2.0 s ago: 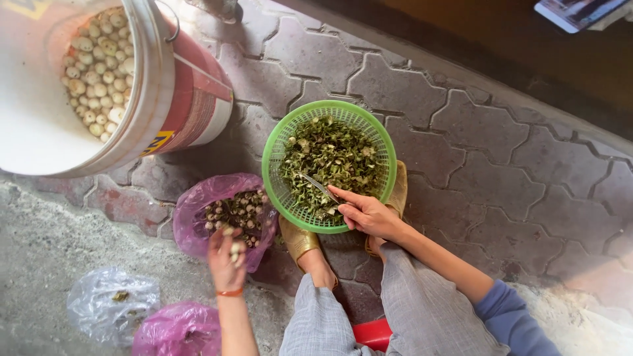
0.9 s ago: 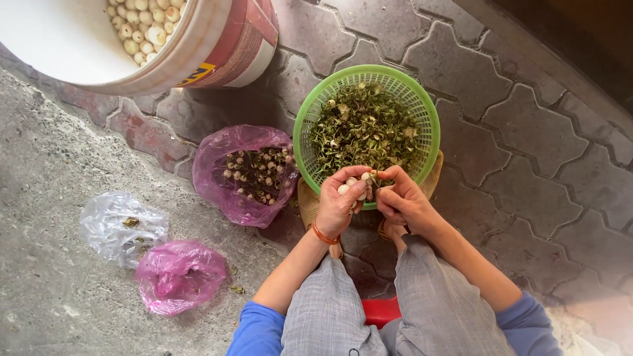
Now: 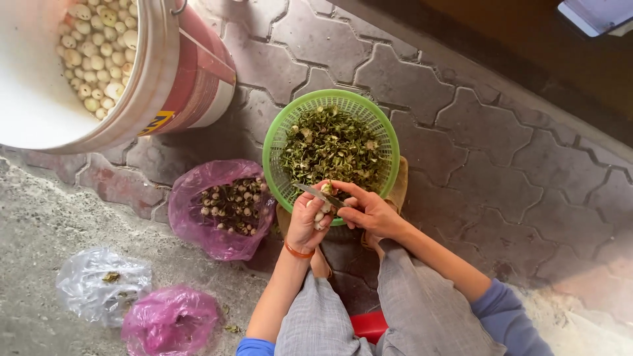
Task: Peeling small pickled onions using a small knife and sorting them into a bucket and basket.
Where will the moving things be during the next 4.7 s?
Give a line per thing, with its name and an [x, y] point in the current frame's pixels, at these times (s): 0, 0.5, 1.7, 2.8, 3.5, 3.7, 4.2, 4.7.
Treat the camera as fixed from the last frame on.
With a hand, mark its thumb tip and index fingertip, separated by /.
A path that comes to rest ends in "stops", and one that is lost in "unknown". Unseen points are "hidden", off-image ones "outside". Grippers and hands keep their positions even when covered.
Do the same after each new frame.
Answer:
small knife: [322, 197] [342, 184] [326, 172] [325, 171] [319, 184] [323, 200] [321, 210] [339, 204]
handful of small white onions: hidden hidden hidden hidden [273, 189] [316, 191] [325, 203] [327, 197]
left hand: [323, 195]/[330, 183] [330, 196]/[338, 185] [232, 193]/[230, 180] [238, 207]/[237, 202] [279, 196]/[271, 179] [315, 197]/[312, 181] [329, 208]/[322, 195] [323, 200]/[325, 189]
right hand: [340, 209]/[330, 182] [353, 198]/[345, 183] [347, 194]/[338, 175] [342, 193]/[333, 169] [333, 202]/[325, 178] [336, 212]/[320, 179] [336, 220]/[322, 193] [347, 210]/[331, 185]

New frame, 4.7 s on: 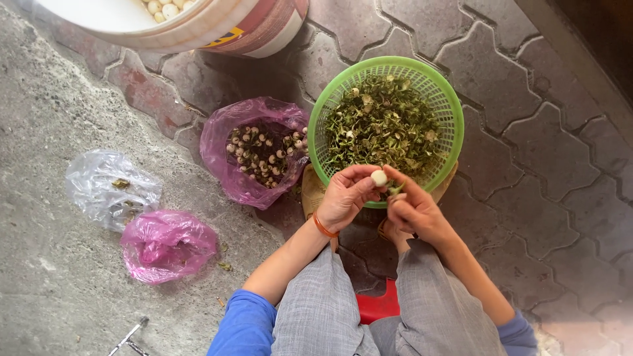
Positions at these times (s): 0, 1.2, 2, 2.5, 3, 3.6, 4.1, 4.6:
small knife: [390, 190] [376, 157] [382, 184] [404, 187] [403, 197] [402, 207] [361, 170] [367, 187]
handful of small white onions: [379, 178] [274, 144] [377, 182] [390, 177] [287, 153] [298, 158] [308, 162] [369, 184]
left hand: [374, 181]/[379, 169] [286, 149]/[277, 134] [388, 184]/[385, 173] [387, 178]/[394, 169] [289, 141]/[291, 136] [305, 138]/[305, 134] [317, 164]/[314, 151] [377, 188]/[372, 178]
right hand: [396, 199]/[388, 167] [389, 184]/[386, 158] [397, 201]/[393, 171] [406, 196]/[405, 170] [404, 179]/[412, 151] [396, 176]/[390, 154] [378, 190]/[372, 159] [385, 205]/[383, 175]

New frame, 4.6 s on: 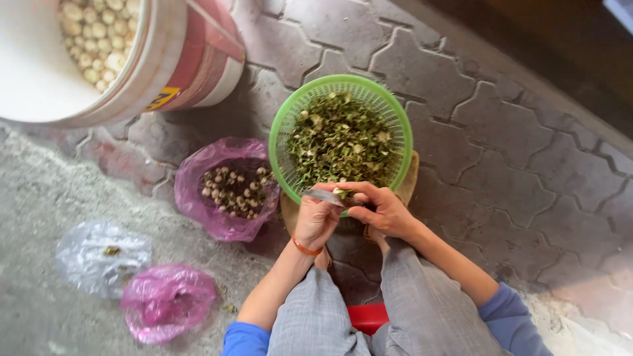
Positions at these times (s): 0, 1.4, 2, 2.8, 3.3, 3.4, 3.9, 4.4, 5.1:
small knife: [328, 198] [340, 174] [326, 179] [334, 196] [349, 196] [353, 195] [338, 203] [348, 173] [346, 166]
handful of small white onions: hidden hidden [266, 185] [331, 207] [336, 196] [338, 196] [330, 197] [304, 212] [265, 183]
left hand: [343, 196]/[336, 188] [260, 164]/[262, 159] [268, 186]/[268, 178] [341, 197]/[341, 188] [334, 189]/[339, 184] [334, 188]/[340, 182] [326, 189]/[333, 184] [307, 202]/[309, 193] [256, 169]/[253, 164]
right hand: [350, 210]/[340, 183] [353, 191]/[343, 170] [346, 198]/[334, 173] [350, 208]/[345, 189] [356, 207]/[342, 186] [362, 204]/[350, 187] [347, 212]/[331, 180] [359, 191]/[349, 163] [353, 181]/[347, 159]

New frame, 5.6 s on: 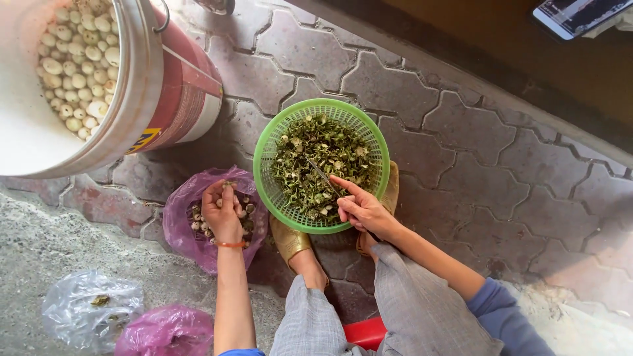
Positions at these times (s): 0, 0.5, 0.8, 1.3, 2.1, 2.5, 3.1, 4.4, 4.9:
small knife: [325, 178] [316, 205] [321, 207] [348, 187] [333, 210] [339, 212] [329, 207] [345, 180] [298, 214]
green plastic basket of peelings: [321, 166] [321, 166] [321, 166] [321, 166] [321, 166] [321, 166] [321, 166] [317, 145] [317, 144]
handful of small white onions: [226, 193] [316, 215] [325, 216] [330, 213] [320, 210] [323, 215] [311, 215] [230, 206] [292, 219]
left hand: [230, 187]/[227, 184] [319, 206]/[317, 200] [330, 209]/[326, 207] [329, 209]/[331, 200] [315, 202]/[320, 193] [322, 209]/[328, 201] [319, 210]/[321, 200] [236, 204]/[235, 201] [301, 212]/[298, 204]
right hand: [341, 199]/[331, 180] [334, 219]/[318, 195] [340, 220]/[326, 199] [355, 206]/[335, 194] [342, 219]/[329, 186] [347, 217]/[330, 204] [344, 217]/[327, 199] [354, 201]/[351, 170] [321, 229]/[303, 204]

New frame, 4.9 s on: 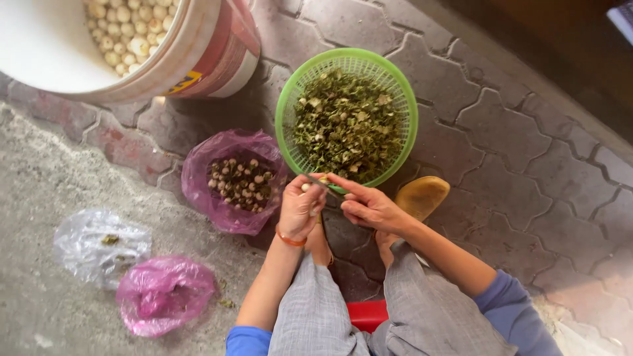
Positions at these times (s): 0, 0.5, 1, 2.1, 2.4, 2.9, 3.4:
small knife: [322, 185] [329, 192] [355, 171] [353, 173] [375, 204] [363, 199] [327, 193]
handful of small white onions: [313, 190] [327, 197] [310, 202] hidden hidden hidden [307, 189]
left hand: [323, 185]/[321, 177] [334, 191]/[335, 181] [309, 190]/[316, 179] [243, 164]/[250, 166] [257, 161]/[250, 157] [257, 154]/[260, 152] [315, 185]/[313, 179]
right hand: [343, 203]/[329, 176] [349, 207]/[340, 187] [361, 182]/[351, 155] [355, 175]/[346, 160] [363, 185]/[354, 167] [351, 187]/[345, 165] [329, 200]/[313, 171]

